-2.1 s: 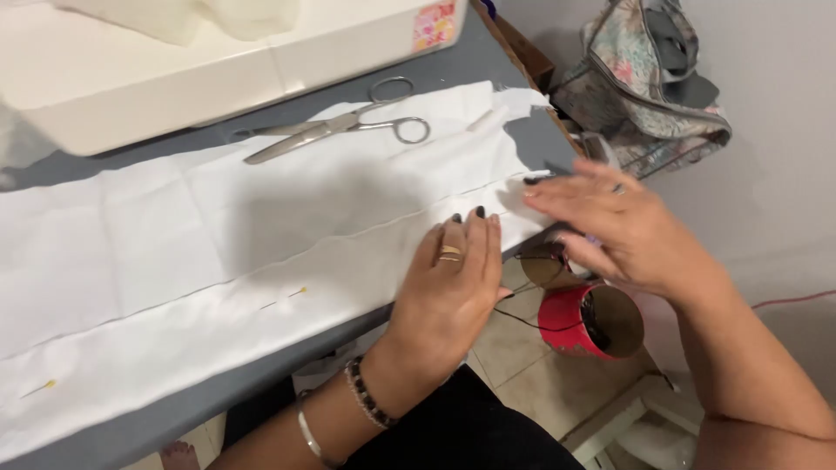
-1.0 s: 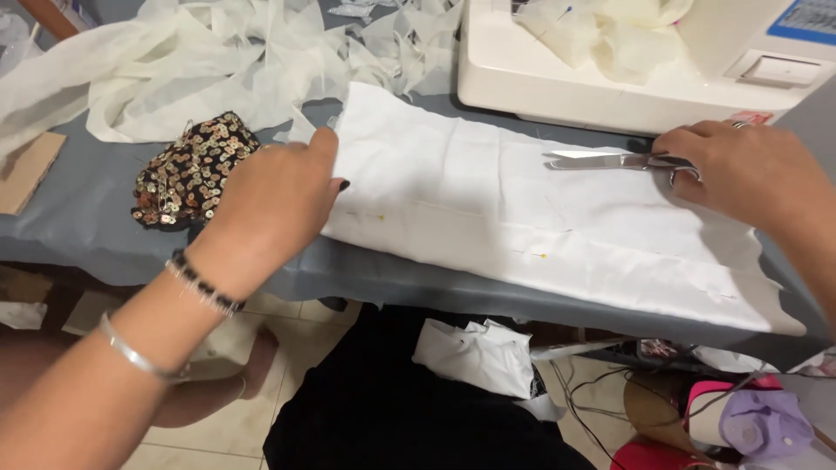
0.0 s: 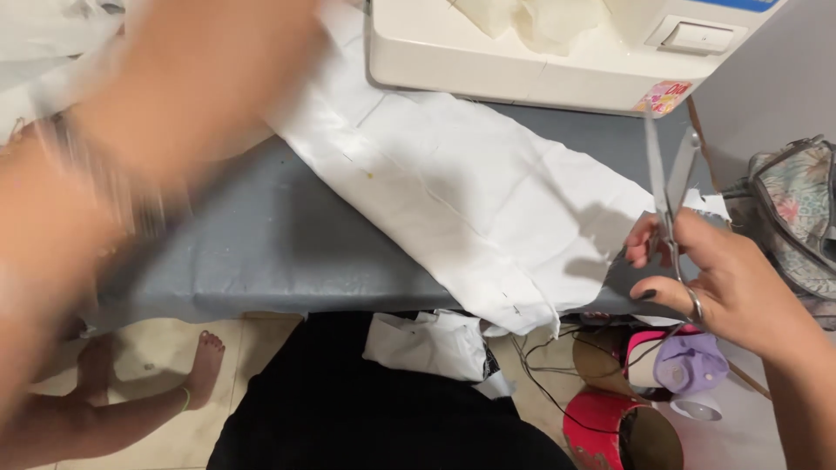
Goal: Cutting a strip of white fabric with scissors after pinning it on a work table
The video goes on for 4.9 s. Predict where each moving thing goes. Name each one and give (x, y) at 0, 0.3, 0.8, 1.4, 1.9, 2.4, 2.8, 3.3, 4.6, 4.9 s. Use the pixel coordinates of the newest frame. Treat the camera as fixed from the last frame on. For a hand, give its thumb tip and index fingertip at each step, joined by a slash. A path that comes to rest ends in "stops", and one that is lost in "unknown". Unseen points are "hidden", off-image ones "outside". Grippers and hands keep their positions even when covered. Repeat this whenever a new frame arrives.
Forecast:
silver metal scissors: (667, 222) (701, 248) (601, 341) (632, 376) (613, 405) (560, 402) (559, 394) (555, 400) (548, 386) (552, 387)
pinned white fabric: (464, 196) (448, 188) (452, 230) (472, 248) (478, 270) (480, 262) (481, 266) (479, 263) (474, 257) (468, 254)
left hand: (246, 64)/(254, 77) (496, 298)/(504, 299) (440, 355)/(454, 356) (452, 381)/(439, 318) (512, 372)/(506, 322) (515, 380)/(514, 333) (513, 380)/(519, 337) (512, 380)/(519, 338) (523, 388)/(518, 338) (521, 389)/(519, 342)
right hand: (633, 283)/(640, 257) (637, 304)/(661, 267) (542, 380)/(564, 348) (555, 361)/(585, 376) (572, 466)/(582, 421) outside/(563, 438) outside/(573, 442) outside/(568, 450) outside/(566, 429) outside/(572, 439)

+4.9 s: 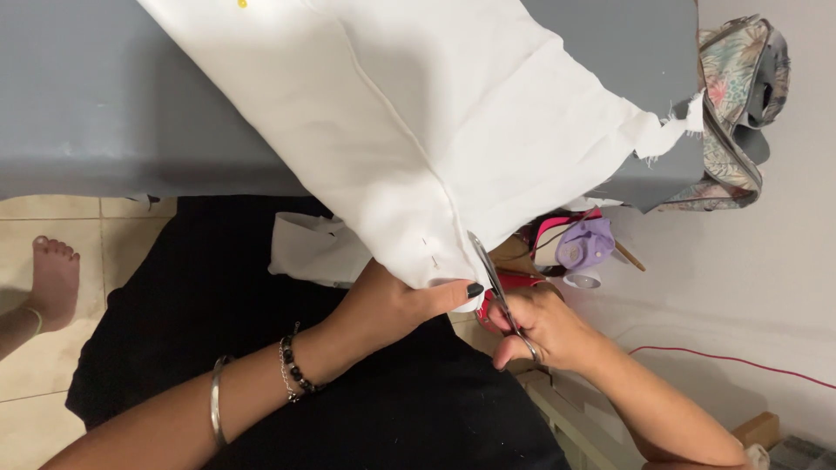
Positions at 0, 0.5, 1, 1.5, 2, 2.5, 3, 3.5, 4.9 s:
silver metal scissors: (495, 283) (496, 284) (495, 278) (485, 288) (478, 281) (476, 284) (472, 282) (466, 278) (455, 276)
pinned white fabric: (405, 124) (390, 111) (380, 104) (380, 112) (367, 112) (369, 113) (353, 98) (338, 98) (327, 105)
left hand: (467, 291)/(463, 237) (456, 259)/(440, 216) (459, 261)/(452, 251) (448, 269)/(434, 268) (443, 279)/(449, 264) (438, 286)/(449, 266) (431, 254)/(422, 235) (427, 258)/(421, 244) (424, 279)/(424, 254)
right hand: (497, 367)/(509, 331) (500, 369)/(513, 334) (504, 360)/(507, 322) (493, 367)/(504, 335) (493, 366)/(489, 319) (482, 366)/(495, 328) (482, 372)/(495, 328) (475, 366)/(484, 322) (479, 369)/(470, 321)

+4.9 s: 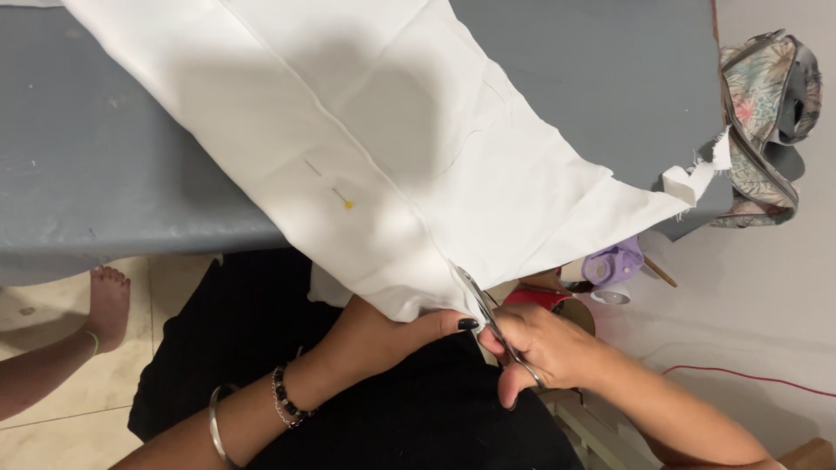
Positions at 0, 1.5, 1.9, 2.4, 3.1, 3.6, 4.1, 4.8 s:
silver metal scissors: (485, 307) (479, 303) (478, 306) (474, 303) (469, 303) (464, 303) stops
pinned white fabric: (366, 157) (357, 146) (356, 150) (344, 141) (340, 145) stops
left hand: (458, 316)/(456, 289) (448, 297)/(436, 283) (444, 299)/(437, 279) (427, 279)/(428, 261) (424, 285)/(427, 269) (433, 304)/(434, 289) (431, 309)/(429, 295) (431, 306)/(421, 305)
right hand: (512, 399)/(501, 350) (503, 397)/(498, 352) (493, 397)/(502, 357) (499, 397)/(497, 350) (488, 397)/(496, 352) (488, 395)/(479, 342) (487, 390)/(484, 348) (477, 393)/(488, 353)

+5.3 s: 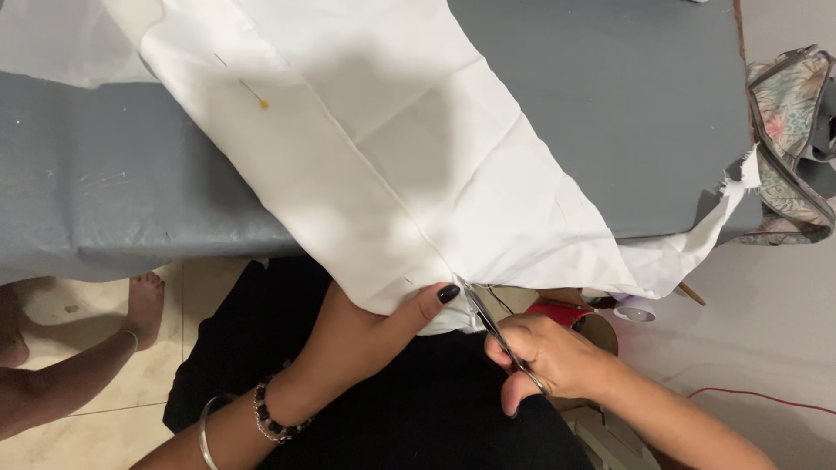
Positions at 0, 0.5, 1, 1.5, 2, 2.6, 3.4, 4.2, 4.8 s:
silver metal scissors: (481, 313) (474, 304) (477, 311) (477, 304) (472, 303) (473, 305) (462, 294) stops
pinned white fabric: (379, 163) (381, 168) (382, 166) (384, 163) (385, 165) (390, 166) (390, 163) (409, 176) (405, 182)
left hand: (444, 292)/(436, 259) (444, 304)/(437, 268) (433, 308)/(426, 256) (435, 290)/(425, 254) (436, 292)/(429, 275) (436, 293)/(429, 269) (436, 305)/(437, 285) (428, 281)/(419, 253) (432, 293)/(429, 274)
right hand: (512, 405)/(510, 363) (507, 397)/(499, 358) (499, 402)/(509, 364) (503, 400)/(496, 352) (496, 396)/(496, 359) (502, 399)/(495, 362) (489, 387)/(486, 349) (497, 390)/(488, 350) (488, 391)/(478, 353)

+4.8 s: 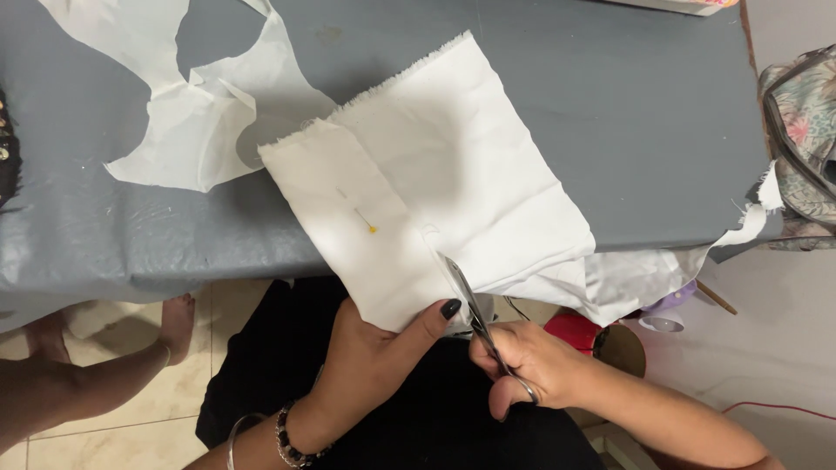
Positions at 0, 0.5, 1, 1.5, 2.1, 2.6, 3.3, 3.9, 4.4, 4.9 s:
silver metal scissors: (473, 309) (469, 311) (463, 304) (454, 297) (443, 288) (445, 294) (470, 306) (452, 300) (467, 279) (455, 275)
pinned white fabric: (418, 202) (419, 209) (426, 217) (425, 220) (437, 217) (456, 243) (477, 271) (466, 272) (472, 266) (468, 264)
left hand: (446, 308)/(443, 290) (442, 310)/(440, 292) (452, 328)/(442, 325) (445, 341)/(436, 332) (365, 156)/(358, 106) (401, 129)/(397, 114) (457, 117)/(463, 86) (444, 111)/(441, 86) (462, 142)/(464, 98) (464, 138)/(458, 86)
right hand: (504, 403)/(495, 366) (501, 402)/(488, 369) (504, 408)/(482, 364) (467, 397)/(481, 366) (460, 382)/(478, 361) (471, 394)/(458, 354) (496, 425)/(455, 357) (457, 398)/(451, 360) (499, 419)/(455, 344) (453, 397)/(459, 347)

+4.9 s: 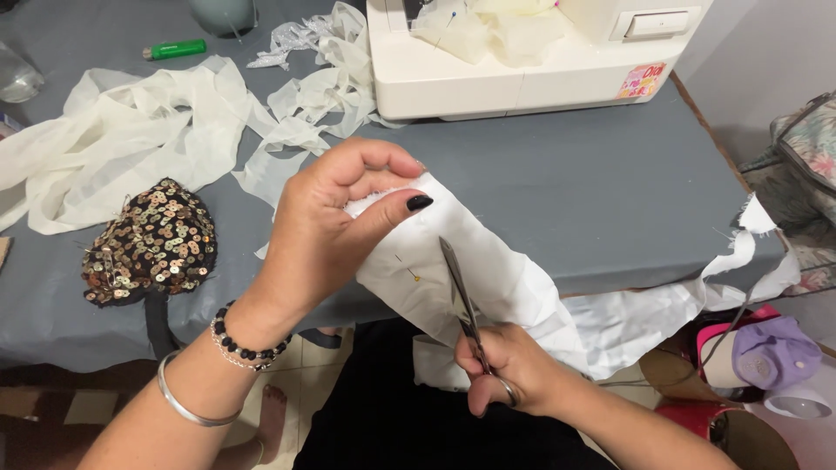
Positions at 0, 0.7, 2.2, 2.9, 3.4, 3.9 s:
silver metal scissors: (466, 307) (462, 285) (467, 286) (725, 138) (535, 99) (371, 66)
pinned white fabric: (438, 268) (435, 278) (427, 324) (411, 320) (476, 353) (421, 343)
white fabric piece with frayed tail: hidden hidden hidden (608, 227) (486, 201) (371, 177)
left hand: (421, 198)/(413, 175) (416, 199)/(429, 175) (461, 296)/(469, 281) (445, 283)/(460, 233) (470, 361)/(487, 359) (453, 316)/(460, 301)
right hand: (470, 399)/(482, 371) (453, 369)/(486, 352) (503, 390)/(490, 351) (633, 177)/(628, 159) unknown

